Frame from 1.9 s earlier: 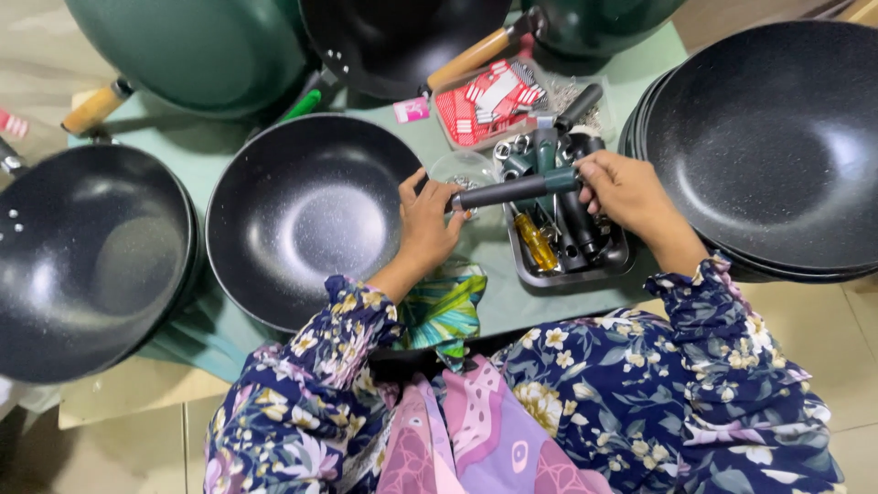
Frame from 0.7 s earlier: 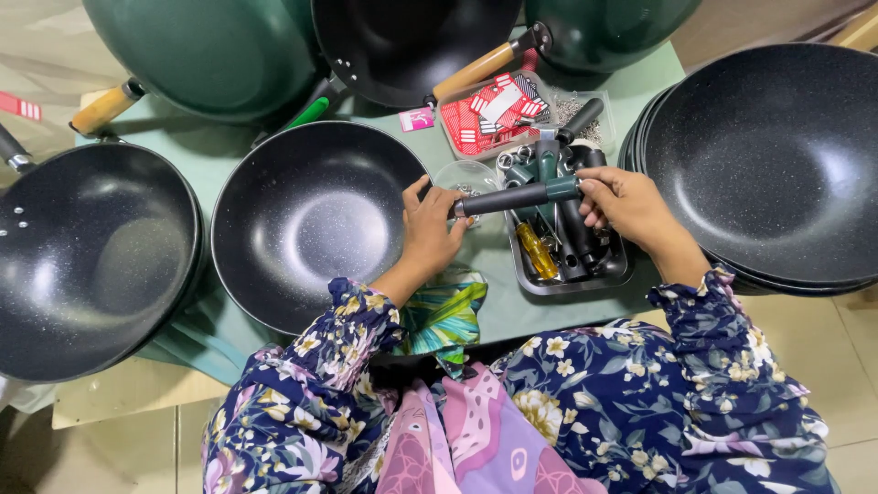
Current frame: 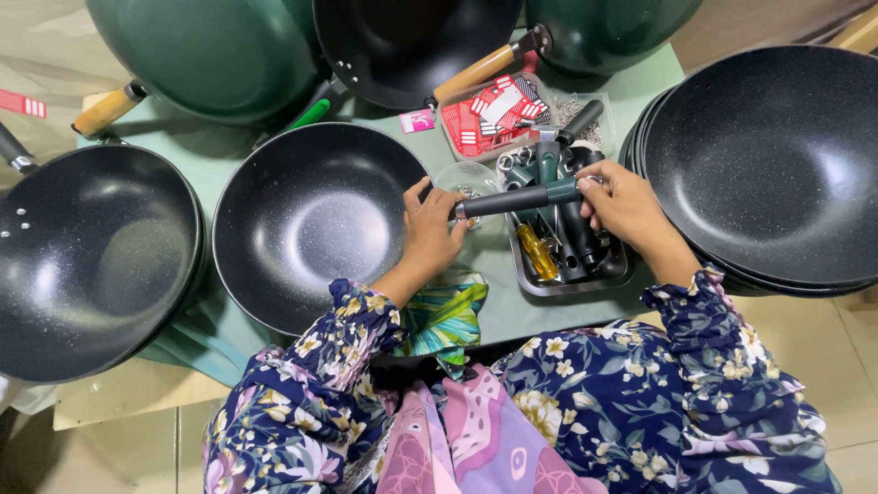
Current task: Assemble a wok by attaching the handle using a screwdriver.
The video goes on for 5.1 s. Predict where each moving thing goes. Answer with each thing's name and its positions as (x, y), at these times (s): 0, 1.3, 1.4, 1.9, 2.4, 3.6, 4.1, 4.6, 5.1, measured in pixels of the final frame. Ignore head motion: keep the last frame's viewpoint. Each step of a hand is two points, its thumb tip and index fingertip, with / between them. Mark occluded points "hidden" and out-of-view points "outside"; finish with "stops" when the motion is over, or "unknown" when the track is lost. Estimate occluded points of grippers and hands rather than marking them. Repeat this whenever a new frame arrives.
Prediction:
right hand: (585, 182)/(577, 176) (583, 199)/(579, 176) (585, 200)/(580, 176) (588, 181)/(582, 192) (585, 199)/(580, 183) (589, 211)/(581, 186) (590, 187)/(578, 199) (586, 196)/(577, 186) (587, 204)/(576, 171)

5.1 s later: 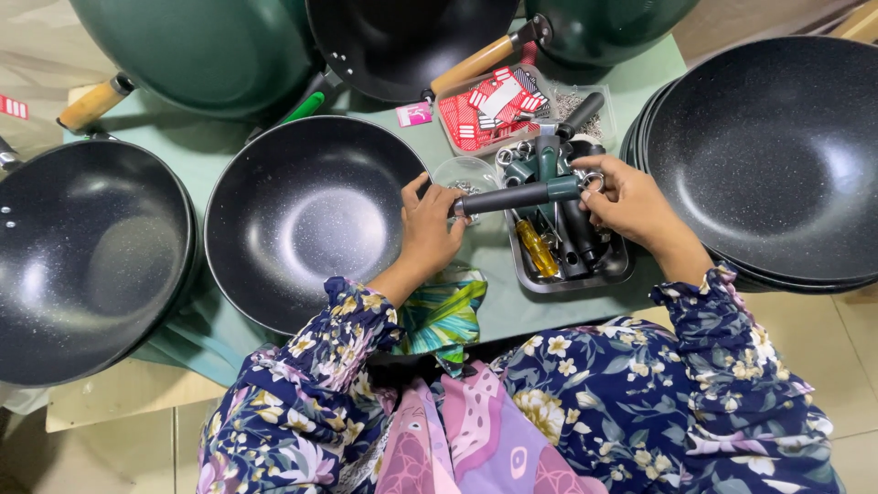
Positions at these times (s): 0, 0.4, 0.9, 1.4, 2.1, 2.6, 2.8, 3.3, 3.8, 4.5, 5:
right hand: (587, 197)/(576, 164) (589, 199)/(577, 175) (589, 196)/(579, 172) (587, 178)/(578, 195) (586, 197)/(577, 172) (588, 193)/(579, 173) (588, 195)/(579, 174) (586, 194)/(579, 182) (586, 202)/(579, 174) (586, 204)/(579, 180) (586, 205)/(575, 181)

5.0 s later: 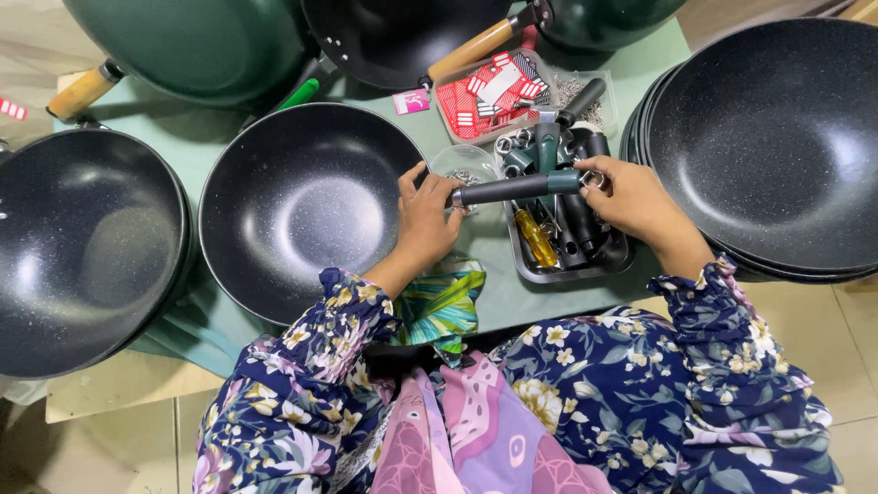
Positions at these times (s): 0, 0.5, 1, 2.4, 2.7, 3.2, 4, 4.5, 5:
black speckled wok: (314, 214) (314, 214) (312, 211) (314, 210) (314, 213) (321, 213) (331, 209) stops
right hand: (588, 196)/(576, 171) (584, 195)/(576, 163) (589, 195)/(574, 169) (587, 184)/(580, 158) (585, 169)/(575, 177) (588, 170)/(587, 162) (589, 178)/(584, 157) (589, 187)/(580, 168) (593, 177)/(583, 173)

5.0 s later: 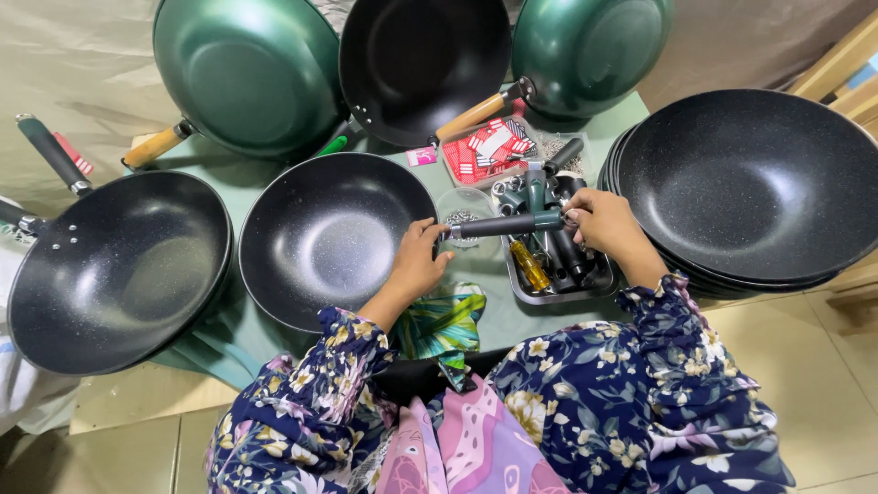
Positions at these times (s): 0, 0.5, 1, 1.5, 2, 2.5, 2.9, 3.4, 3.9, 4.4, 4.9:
black and green wok handle with metal ring: (508, 225) (508, 226) (507, 226) (506, 224) (503, 223) (502, 223) (501, 227) (496, 210) (495, 205) stops
left hand: (450, 256)/(447, 230) (451, 256)/(448, 231) (452, 255)/(447, 229) (450, 250)/(445, 225) (446, 245)/(445, 218) (446, 245)/(447, 221) (445, 248)/(445, 223) (441, 235)/(433, 211) stops
right hand: (572, 214)/(563, 212) (575, 214)/(562, 211) (576, 213)/(564, 208) (578, 211)/(564, 207) (567, 213)/(557, 206) (561, 219)/(554, 206) (563, 217)/(552, 213) (551, 198)/(544, 194) (549, 187)/(543, 185) (548, 203)/(550, 185) (548, 193)/(543, 193)

